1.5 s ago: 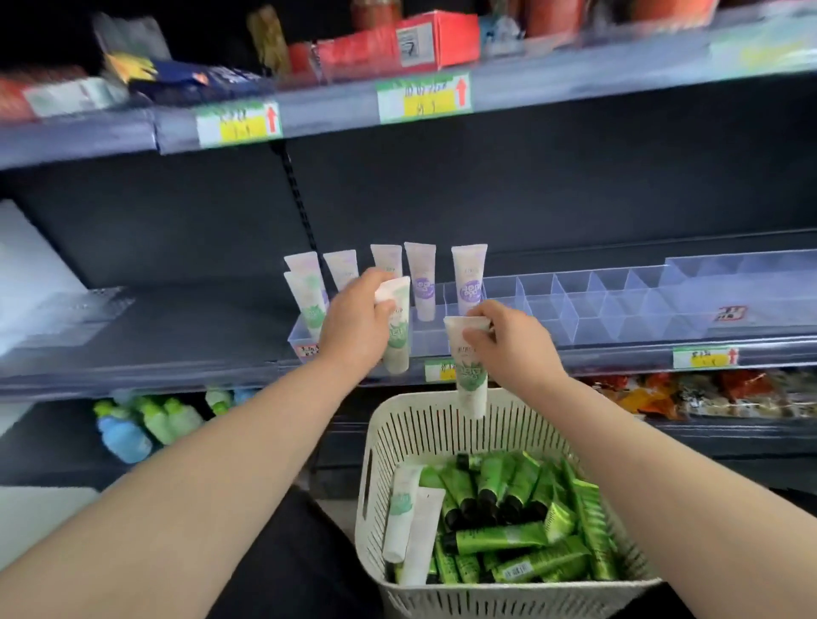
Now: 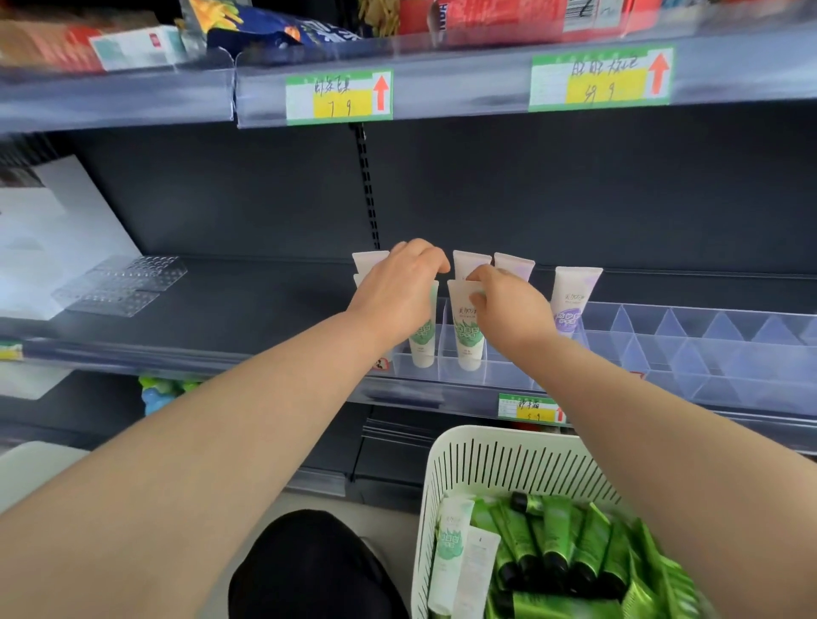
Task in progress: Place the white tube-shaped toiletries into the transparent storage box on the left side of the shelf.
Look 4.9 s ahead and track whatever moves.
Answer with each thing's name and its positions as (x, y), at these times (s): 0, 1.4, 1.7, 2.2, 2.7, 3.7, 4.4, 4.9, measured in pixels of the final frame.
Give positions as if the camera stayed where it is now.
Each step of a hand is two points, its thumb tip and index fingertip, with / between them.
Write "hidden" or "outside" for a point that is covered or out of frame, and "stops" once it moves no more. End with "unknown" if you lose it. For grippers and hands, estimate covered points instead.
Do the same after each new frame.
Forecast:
white tube with green label: (424, 329) (408, 308) stops
white tube with green label: (448, 553) (447, 580) (445, 585) (453, 574) (465, 537) (511, 547) (545, 317) (530, 330)
white tube with green label: (475, 572) (475, 572) (475, 572) (476, 610) (565, 554) (593, 558) (640, 388) (609, 319)
left hand: (417, 282)/(444, 256) (475, 513)/(480, 509) (470, 513)/(478, 516) (462, 506)/(469, 486) (464, 534)/(472, 514) (530, 516)/(518, 509) (540, 284)/(556, 272) (522, 295)/(535, 290)
right hand: (477, 290)/(476, 279) (551, 536)/(529, 502) (531, 550)/(500, 525) (505, 553)/(481, 543) (576, 521)/(573, 520) (591, 513)/(579, 490) (654, 339)/(634, 319) (624, 276)/(610, 256)

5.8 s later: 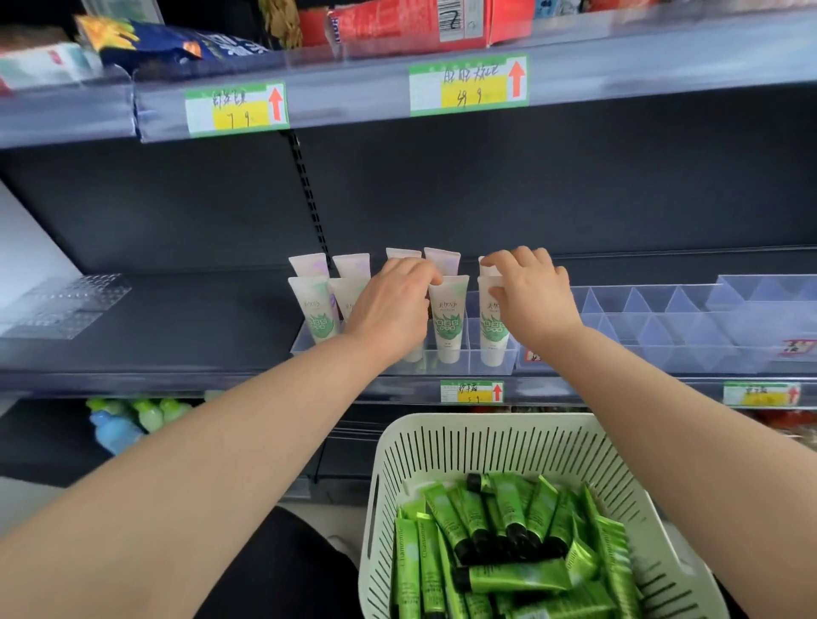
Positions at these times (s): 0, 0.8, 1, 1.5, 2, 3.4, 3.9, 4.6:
white tube with green label: (448, 318) (387, 307) stops
white tube with green label: (493, 320) (429, 306) stops
clear divided storage box: (408, 345) (405, 346) (404, 347) (397, 333) (365, 330) (329, 334) stops
clear divided storage box: (625, 329) (625, 329) (625, 329) (625, 329) (625, 329) (607, 325) (613, 329) (550, 329)
left hand: (415, 293)/(437, 270) (382, 389)/(399, 338) (380, 387)/(395, 336) (370, 382)/(384, 325) (342, 383)/(350, 330) (547, 366)/(531, 312) (541, 384)/(540, 336) (476, 370)/(469, 335)
right hand: (496, 284)/(489, 253) (514, 390)/(496, 340) (515, 397)/(493, 343) (493, 385)/(474, 333) (458, 380)/(438, 330) (592, 376)/(599, 321) (620, 386)/(624, 331) (552, 378)/(550, 331)

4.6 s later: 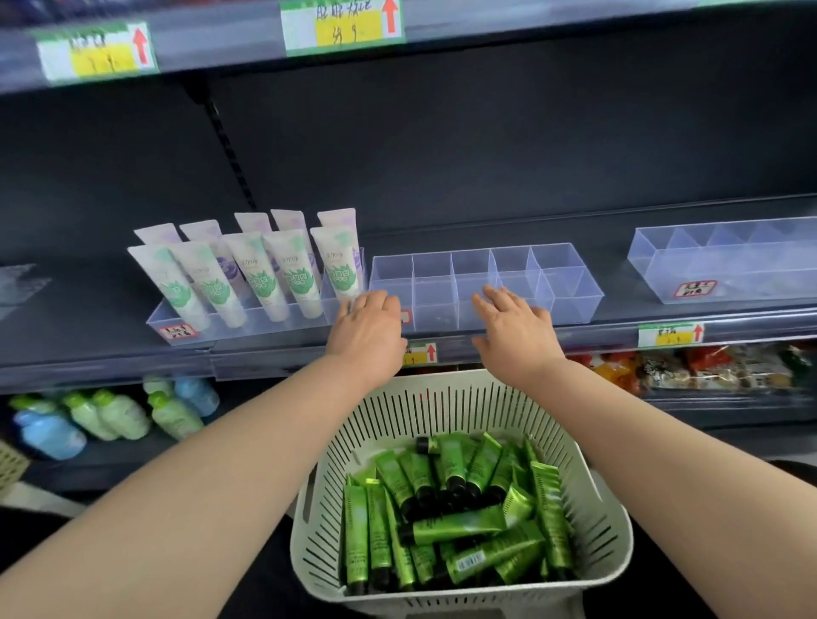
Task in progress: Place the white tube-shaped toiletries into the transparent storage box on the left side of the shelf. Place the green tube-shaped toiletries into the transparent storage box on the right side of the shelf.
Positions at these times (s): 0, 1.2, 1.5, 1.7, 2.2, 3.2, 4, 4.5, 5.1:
green tube with black cap: (420, 476) (434, 470) (415, 471) (416, 463) (418, 454) (540, 213) (546, 233) stops
green tube with black cap: (484, 463) (482, 467) (482, 469) (466, 486) (446, 480) (604, 242) (587, 212) (573, 244) (579, 236)
left hand: (404, 331)/(397, 298) (444, 467)/(432, 465) (425, 459)/(413, 463) (423, 454)/(413, 456) (425, 434)/(414, 435) (537, 186)/(547, 177) (530, 204)/(544, 185) (526, 236)/(528, 202) (494, 271)/(503, 240)
right hand: (476, 332)/(475, 287) (506, 458)/(489, 440) (478, 472)/(493, 430) (459, 498)/(481, 435) (463, 463)/(466, 450) (624, 200)/(608, 192) (606, 170)/(596, 164) (587, 206)/(574, 197) (548, 283)/(534, 265)

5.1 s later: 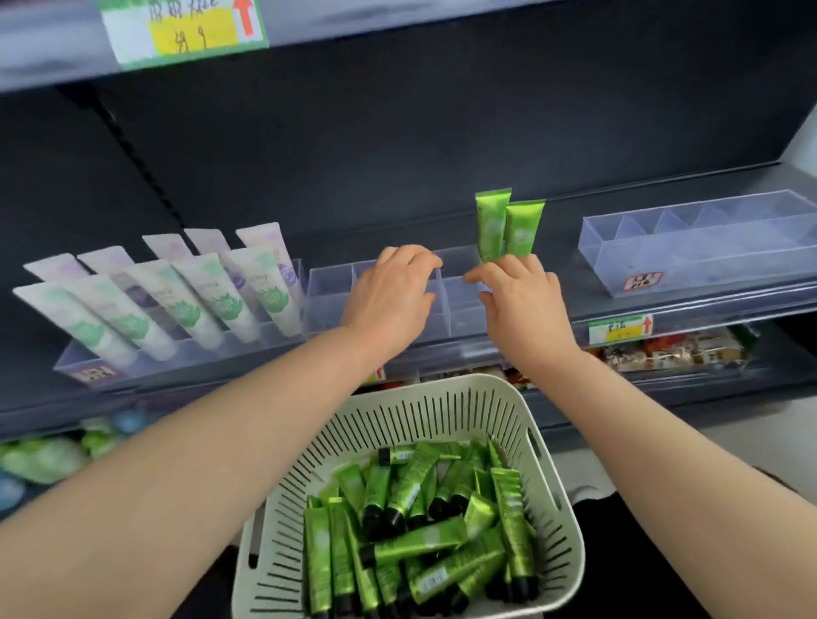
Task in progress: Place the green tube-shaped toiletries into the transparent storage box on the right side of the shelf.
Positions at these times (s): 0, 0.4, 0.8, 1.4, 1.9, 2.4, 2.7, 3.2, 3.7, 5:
green tube with black cap: (377, 495) (377, 495) (377, 495) (376, 507) (391, 513) (392, 481) (387, 459) (405, 266) (449, 225) (447, 242)
green tube with black cap: (411, 482) (411, 482) (411, 482) (436, 491) (435, 487) (438, 494) (444, 455) (480, 291) (500, 254) (465, 256)
left hand: (431, 287)/(438, 251) (388, 425)/(392, 399) (360, 467)/(363, 447) (383, 483)/(370, 469) (388, 529)/(372, 505) (391, 486)/(386, 478) (398, 440)/(384, 413) (390, 242)/(397, 229) (438, 193)/(450, 186) (399, 244)/(408, 217)
right hand: (488, 295)/(473, 276) (454, 432)/(428, 412) (442, 489)/(396, 468) (414, 501)/(446, 449) (424, 480)/(448, 428) (435, 467)/(433, 443) (439, 430)/(430, 414) (497, 264)/(487, 245) (516, 217)/(511, 200) (478, 228)/(466, 206)

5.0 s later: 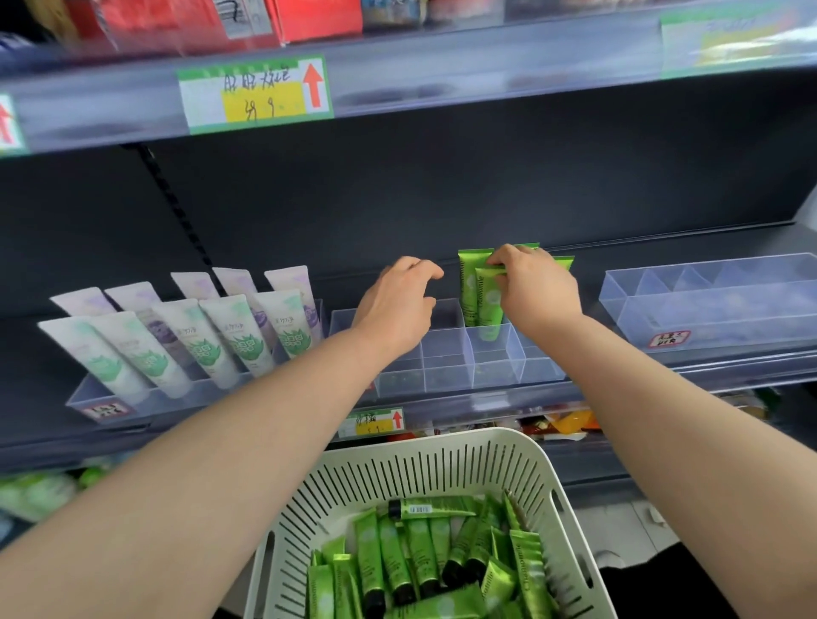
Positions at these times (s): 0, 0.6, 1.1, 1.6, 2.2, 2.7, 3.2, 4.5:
green tube with black cap: (370, 559) (370, 559) (370, 559) (370, 559) (371, 564) (382, 576) (397, 556) (430, 288)
green tube with black cap: (440, 605) (440, 605) (440, 605) outside (447, 555) (447, 544) (452, 544) (509, 312)
left hand: (428, 291)/(437, 264) (425, 363)/(443, 338) (390, 523)/(398, 499) (355, 549)/(361, 526) (372, 549)/(366, 533) (391, 606)/(368, 569) (407, 546)/(397, 545) (426, 266)/(432, 261)
right hand: (507, 278)/(495, 256) (490, 364)/(471, 344) (460, 547)/(437, 534) (443, 615)/(443, 582) (439, 545)/(436, 519) (436, 527)/(431, 507) (449, 519)/(438, 503) (522, 276)/(510, 259)

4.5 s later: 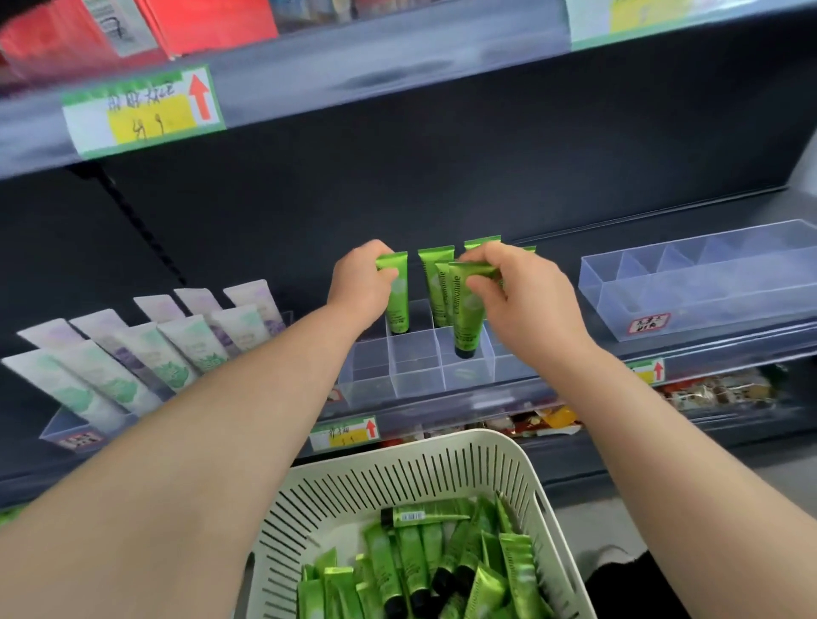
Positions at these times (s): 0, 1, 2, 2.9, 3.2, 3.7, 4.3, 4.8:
green tube with black cap: (468, 310) (406, 304) stops
green tube with black cap and barcode: outside outside outside outside outside outside (380, 491) (323, 308)
green tube with black cap: (485, 593) (485, 593) (485, 593) (472, 572) (486, 541) (489, 550) (456, 502) (399, 337)
left hand: (388, 269)/(394, 263) (342, 321)/(350, 300) (396, 499)/(403, 477) (389, 566)/(395, 542) outside (470, 618)/(466, 617) (376, 465)/(374, 442) (296, 284)/(301, 266)
right hand: (474, 273)/(462, 256) (409, 264)/(401, 258) (467, 520)/(455, 500) (475, 520)/(477, 525) (486, 497)/(480, 495) (485, 514)/(483, 510) (455, 456)/(448, 449) (402, 272)/(394, 270)

